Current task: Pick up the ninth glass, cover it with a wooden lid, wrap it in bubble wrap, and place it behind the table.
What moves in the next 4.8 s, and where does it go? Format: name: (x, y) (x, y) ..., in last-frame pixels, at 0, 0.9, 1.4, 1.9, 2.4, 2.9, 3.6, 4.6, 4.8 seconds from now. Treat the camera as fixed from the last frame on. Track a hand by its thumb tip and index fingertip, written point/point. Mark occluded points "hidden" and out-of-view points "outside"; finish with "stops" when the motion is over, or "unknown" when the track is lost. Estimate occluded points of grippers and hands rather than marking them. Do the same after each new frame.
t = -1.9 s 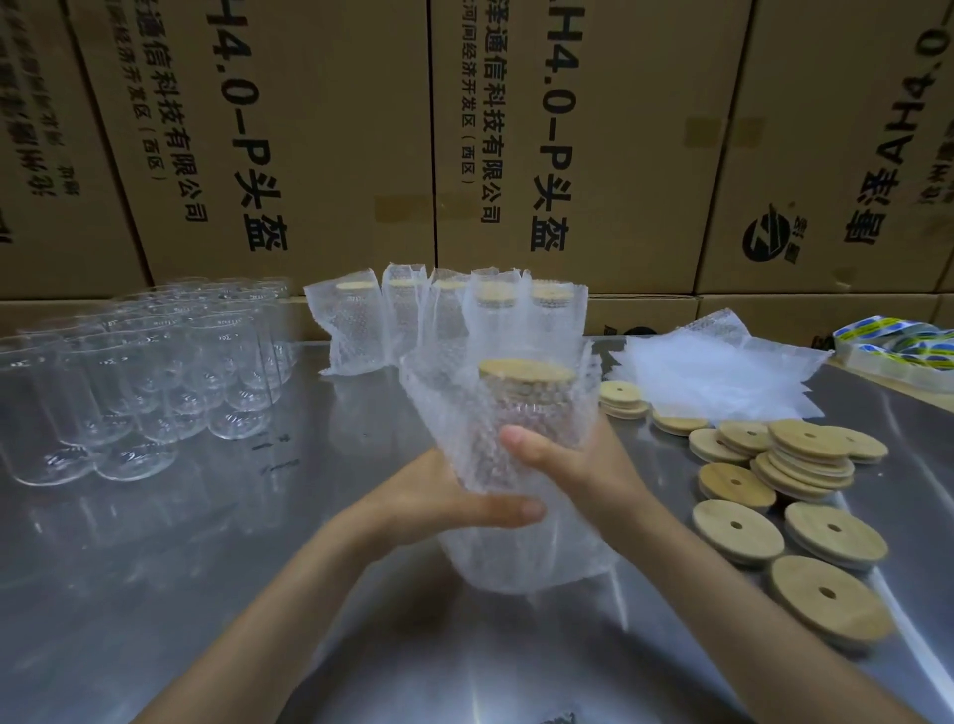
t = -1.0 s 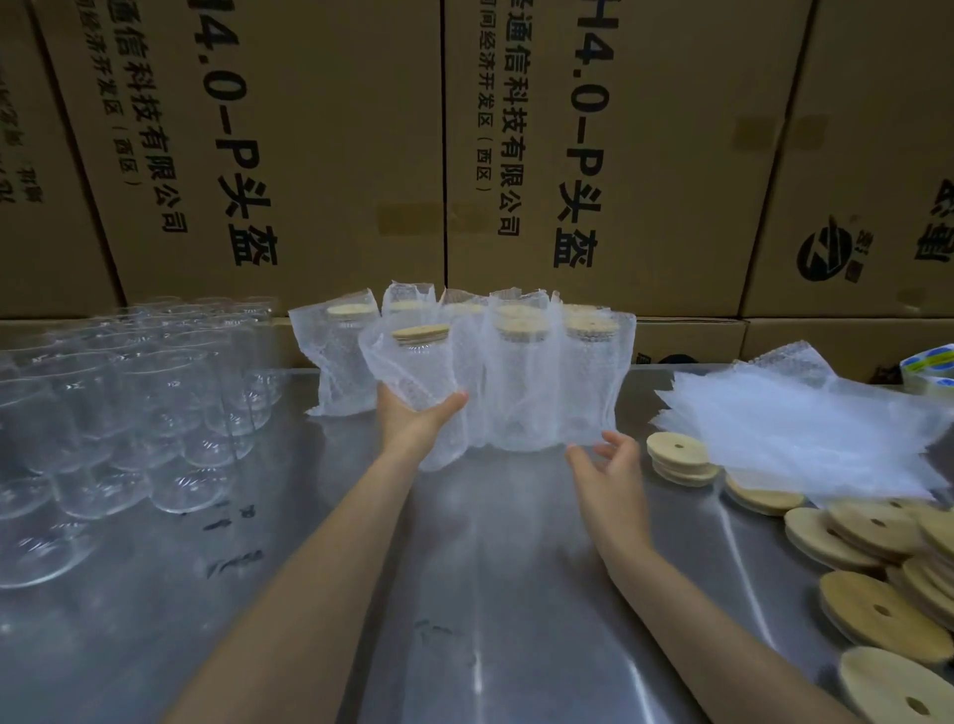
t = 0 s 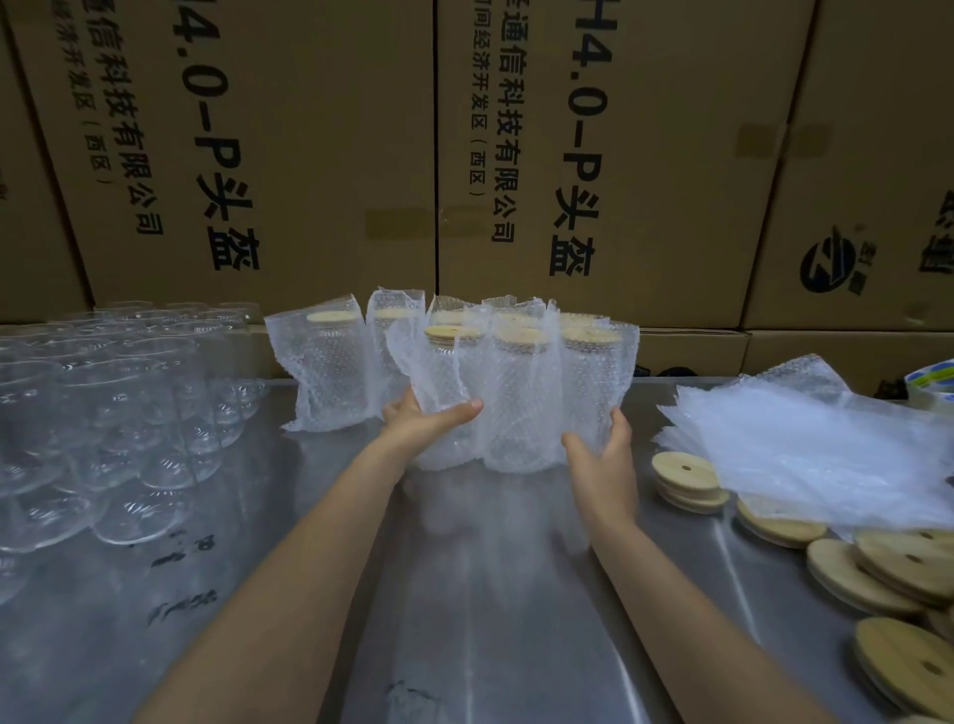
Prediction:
clear drinking glass: (124, 455) (124, 455) outside (489, 719) (589, 633) (581, 619) (578, 620) (585, 643) (587, 643)
darker round wooden lid: (912, 663) (912, 663) (912, 663) (912, 663) (912, 663) (935, 664) (672, 620) (584, 474) (588, 477)
left hand: (486, 399)/(422, 373) (153, 461)/(81, 353) (2, 499)/(67, 416) (440, 623)/(532, 566) (622, 661)/(500, 509) (597, 665)/(507, 549) (599, 665)/(504, 548) (617, 672)/(521, 558) (619, 678)/(522, 556)
right hand: (569, 431)/(615, 400) (604, 589)/(577, 593) (611, 613)/(583, 621) outside/(526, 541) (554, 687)/(598, 555) (761, 625)/(784, 548) (647, 654)/(652, 579) (527, 501)/(543, 452) (539, 514)/(552, 451)

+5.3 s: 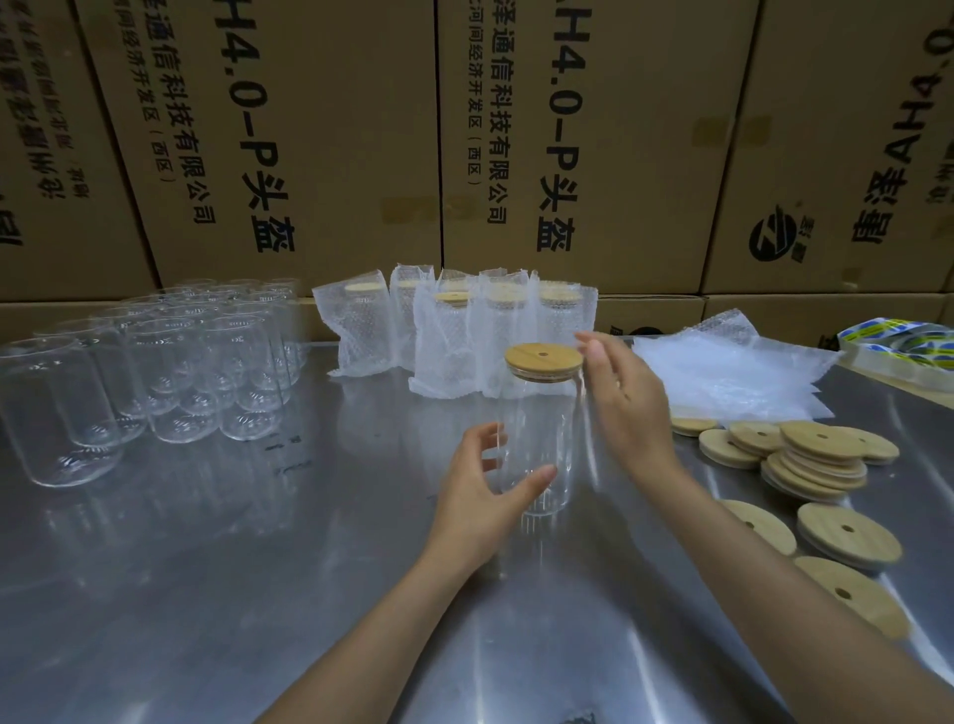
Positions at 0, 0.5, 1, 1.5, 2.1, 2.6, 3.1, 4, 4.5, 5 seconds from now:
clear drinking glass: (540, 442) (545, 440) (550, 439) (547, 440) (547, 440) (554, 439) (542, 451) (502, 444) stops
darker round wooden lid: (543, 358) (551, 358) (554, 358) (551, 359) (551, 359) (582, 361) (610, 400) (581, 437) (578, 454) (573, 447)
bubble wrap bag: hidden (726, 365) (722, 365) (573, 297) (471, 365) (366, 367) (421, 424) (394, 436) (472, 434) (495, 437)
left hand: (551, 467)/(504, 421) (556, 469)/(513, 422) (560, 470)/(520, 423) (555, 453)/(504, 413) (436, 391)/(432, 397) (407, 396)/(353, 384) (438, 444)/(424, 490) (469, 405)/(473, 402) (398, 379)/(343, 352) (463, 419)/(459, 418)
right hand: (588, 341)/(568, 334) (660, 404)/(692, 398) (677, 368)/(696, 395) (638, 299)/(625, 270) (553, 323)/(549, 301) (531, 400)/(592, 353) (564, 393)/(574, 393) (528, 406)/(549, 416) (555, 408)/(552, 419) (540, 414)/(526, 422)

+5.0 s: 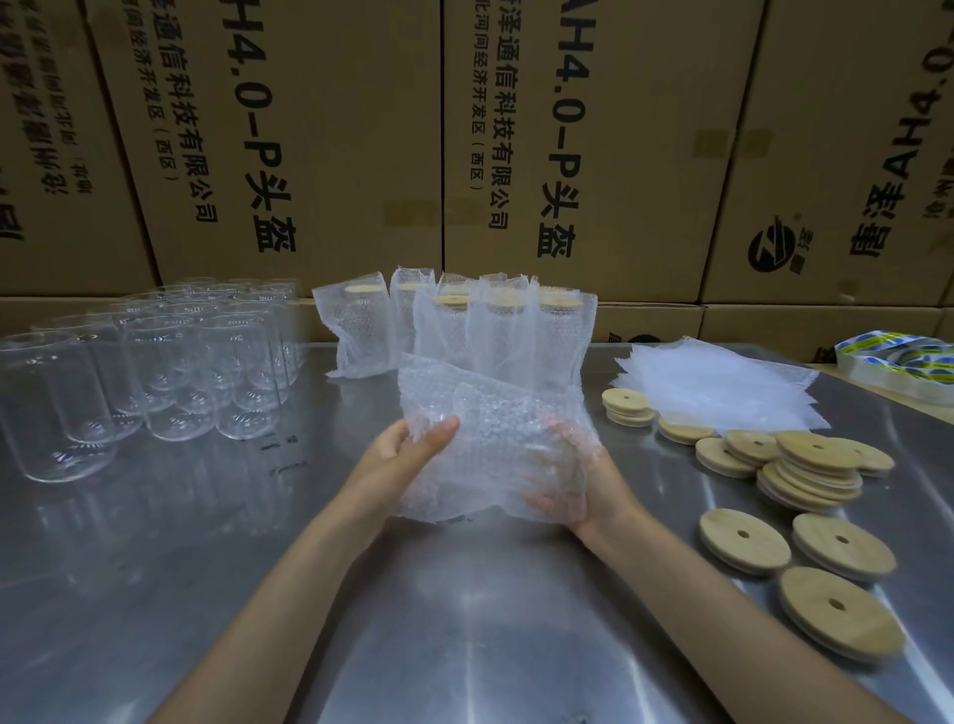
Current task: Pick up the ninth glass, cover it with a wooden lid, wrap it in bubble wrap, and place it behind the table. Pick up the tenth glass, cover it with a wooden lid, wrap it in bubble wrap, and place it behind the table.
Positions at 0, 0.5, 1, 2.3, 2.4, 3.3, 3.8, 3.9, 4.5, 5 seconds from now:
clear drinking glass: (495, 443) (488, 434) (520, 421) (465, 431) (469, 432) (353, 358) (397, 345) (405, 341) (403, 343) (397, 347)
darker round wooden lid: (569, 452) (561, 423) (591, 403) (450, 350) (456, 351) (338, 310) (395, 298) (405, 296) stops
bubble wrap bag: (492, 440) (480, 434) (512, 428) (457, 426) (460, 427) (348, 351) (392, 340) (401, 338) (400, 341) (395, 347)
left hand: (461, 421)/(456, 421) (451, 413)/(455, 410) (516, 432)/(470, 413) (497, 425)/(481, 384) (503, 431)/(481, 390) (393, 367)/(315, 367) (417, 354)/(370, 340) (420, 356)/(382, 341) (424, 369)/(370, 350) (386, 429)/(367, 407)
right hand: (537, 418)/(524, 426) (585, 390)/(544, 399) (508, 413)/(467, 420) (443, 523)/(476, 416) (447, 508)/(475, 423) (554, 383)/(580, 369) (542, 372)/(581, 346) (539, 373)/(580, 345) (539, 386)/(589, 361) (553, 447)/(544, 449)

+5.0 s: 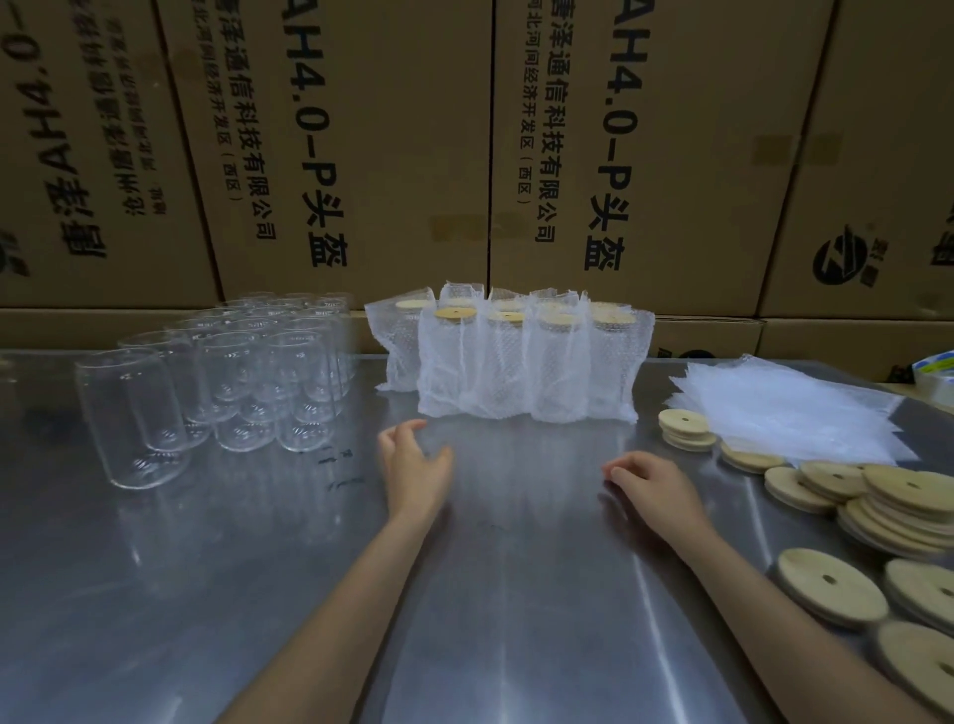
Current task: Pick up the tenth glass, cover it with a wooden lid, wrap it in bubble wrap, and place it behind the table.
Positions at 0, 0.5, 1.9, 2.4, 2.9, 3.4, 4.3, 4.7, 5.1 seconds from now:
clear drinking glass: (131, 421) (131, 421) (603, 468) (582, 480) (579, 482) (583, 486) (608, 495) stops
pale round wooden lid: (830, 585) (830, 585) (830, 585) (830, 585) (728, 528) (646, 486) (610, 409) stops
left hand: (441, 446)/(421, 423) (271, 436)/(220, 368) (620, 475)/(626, 424) (616, 507)/(565, 460) (617, 517)/(565, 460) (620, 521)/(567, 463) (641, 528)/(592, 474) stops
right hand: (610, 471)/(600, 472) (607, 501)/(598, 499) (570, 538)/(600, 446) (585, 557)/(649, 473) (610, 521)/(627, 494) (628, 481)/(624, 467) (590, 422)/(591, 397) (617, 444)/(609, 385) (699, 449)/(705, 439)

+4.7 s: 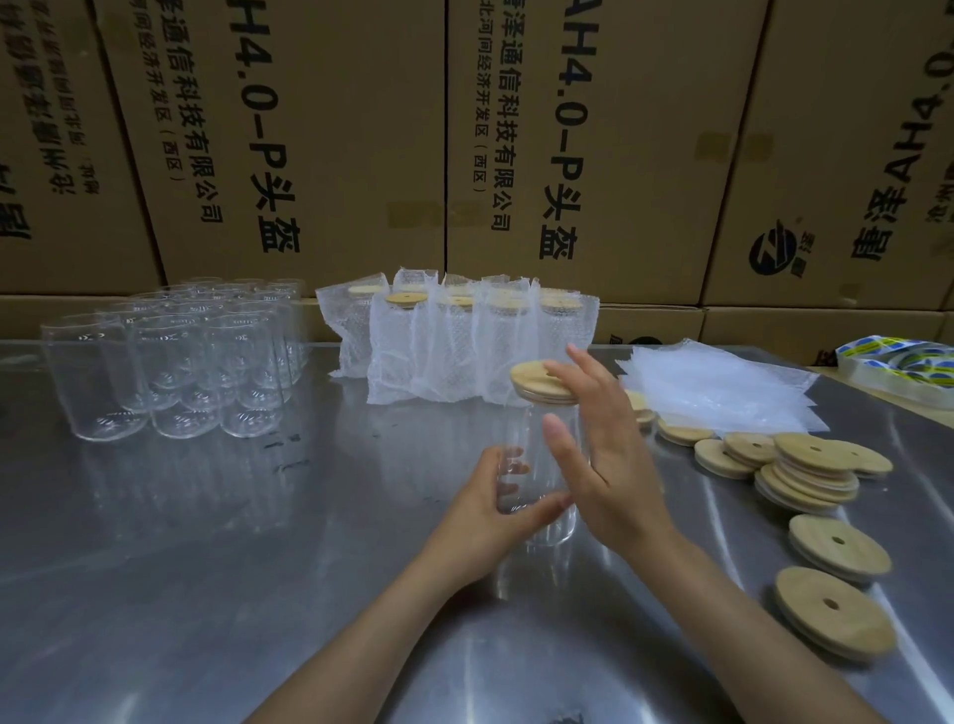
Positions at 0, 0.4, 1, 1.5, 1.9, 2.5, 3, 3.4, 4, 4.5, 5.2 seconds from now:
bubble wrap bag: hidden (712, 387) (701, 386) (671, 387) (651, 399) (641, 414) (638, 424) (641, 426) (631, 357) (512, 391) (434, 381)
left hand: (571, 499)/(531, 450) (565, 498)/(528, 443) (568, 494)/(533, 445) (569, 496)/(532, 440) (568, 495)/(531, 441) (567, 488)/(528, 439) (564, 494)/(525, 441) (565, 495)/(525, 441) (528, 448)/(504, 411) (444, 366)/(424, 309) (434, 442)/(429, 438)
right hand: (542, 412)/(537, 358) (634, 424)/(641, 415) (659, 427)/(660, 416) (659, 406)/(660, 425) (636, 418)/(636, 442) (657, 416)/(689, 385) (634, 433)/(652, 409) (621, 444)/(623, 452) (689, 370)/(681, 366) (581, 360)/(572, 358) (512, 419)/(567, 363)

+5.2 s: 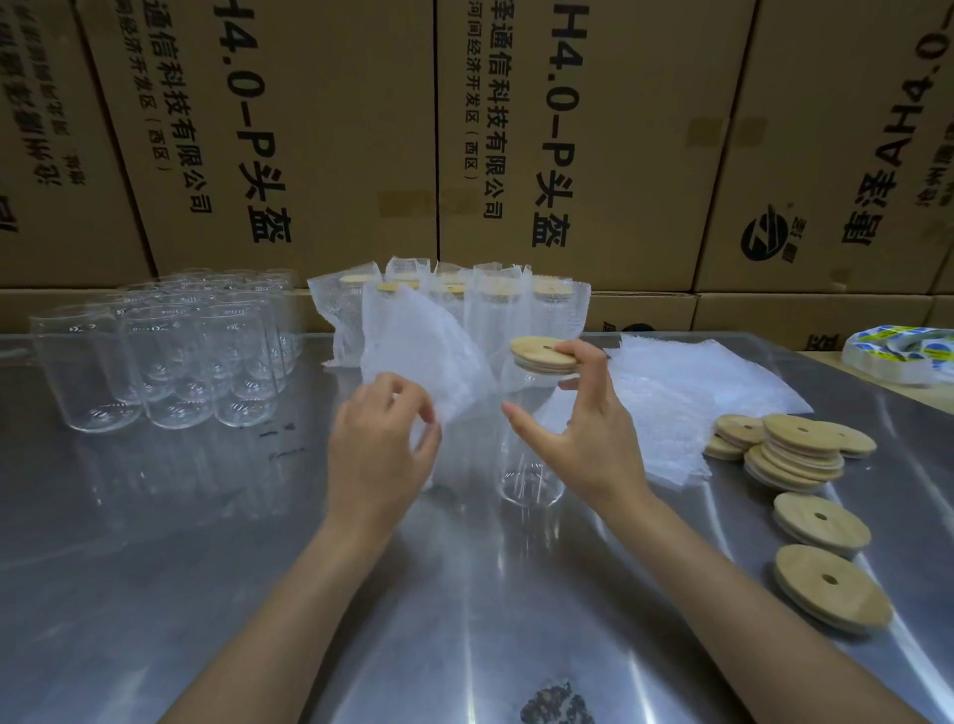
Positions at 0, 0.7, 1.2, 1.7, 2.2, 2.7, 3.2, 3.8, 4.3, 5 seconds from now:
clear drinking glass: (537, 433) (553, 410) (520, 429) (501, 433) (487, 434) (484, 430) (491, 436) (486, 445) (470, 397) (547, 421)
pale round wooden lid: (546, 352) (629, 385) (594, 402) (579, 400) (565, 428) (566, 443) (567, 438) (563, 440) (513, 341) (594, 346)
bubble wrap bag: (425, 366) (417, 432) (402, 429) (437, 445) (405, 429) (459, 422) (483, 425) (478, 439) (455, 402) (538, 423)
left hand: (427, 427)/(421, 423) (445, 440)/(446, 463) (442, 467)/(448, 474) (423, 418)/(430, 425) (452, 404)/(457, 408) (398, 357)/(393, 345) (426, 394)/(449, 418) (457, 422)/(457, 412) (454, 392)/(438, 396) (542, 481)/(542, 439)
right hand: (504, 403)/(557, 347) (598, 365)/(598, 383) (555, 387)/(567, 398) (549, 383)/(551, 375) (536, 391)/(541, 406) (544, 402)/(535, 428) (548, 399)/(533, 404) (539, 395)/(523, 407) (486, 413)/(445, 426) (551, 356)/(548, 351)

